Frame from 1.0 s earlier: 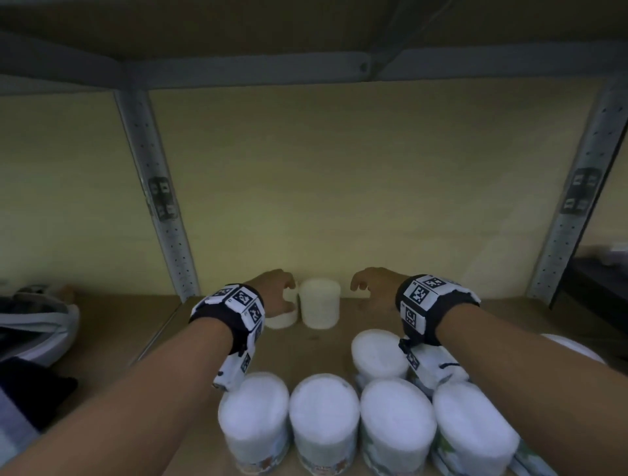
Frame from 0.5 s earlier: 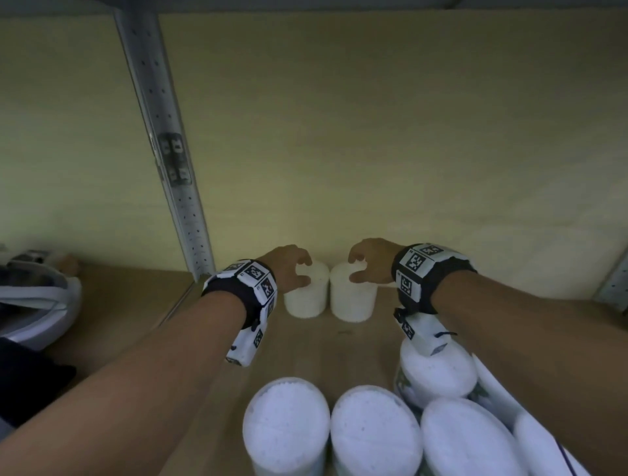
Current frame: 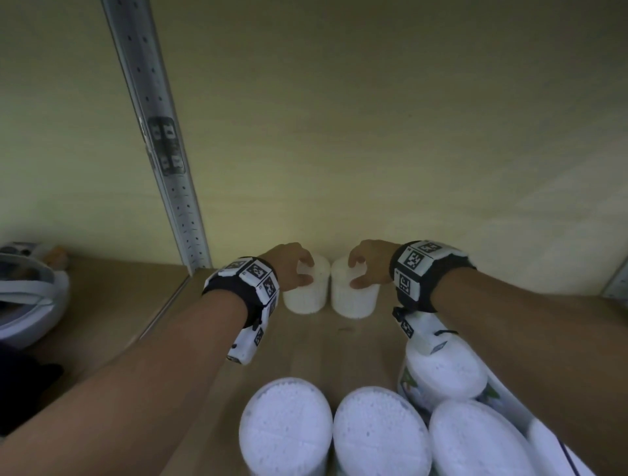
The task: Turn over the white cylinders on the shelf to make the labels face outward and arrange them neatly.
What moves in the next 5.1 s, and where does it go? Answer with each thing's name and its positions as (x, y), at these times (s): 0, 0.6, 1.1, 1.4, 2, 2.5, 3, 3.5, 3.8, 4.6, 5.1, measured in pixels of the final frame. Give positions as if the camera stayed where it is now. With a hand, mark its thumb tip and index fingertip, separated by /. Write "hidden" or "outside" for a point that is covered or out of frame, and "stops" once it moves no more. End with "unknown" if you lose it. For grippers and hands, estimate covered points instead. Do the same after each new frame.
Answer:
right hand: (349, 282)/(351, 262) (347, 274)/(355, 252) (361, 273)/(342, 257) (343, 281)/(351, 259) (345, 277)/(354, 260) (359, 281)/(345, 261) (364, 281)/(348, 260) stops

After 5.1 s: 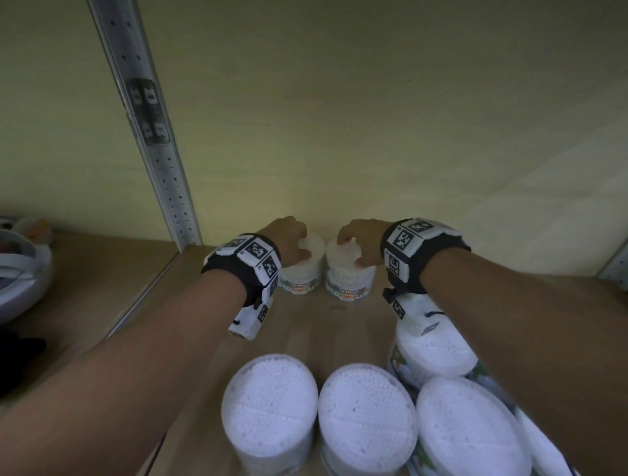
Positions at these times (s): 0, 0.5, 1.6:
white cylindrical cotton swab tub: (301, 266) (301, 265) (291, 330)
white cylindrical cotton swab tub: (349, 270) (350, 270) (353, 335)
left hand: (310, 249)/(302, 231) (305, 251)/(308, 232) (294, 328)/(297, 293)
right hand: (358, 258)/(342, 234) (358, 254)/(343, 235) (365, 338)/(343, 297)

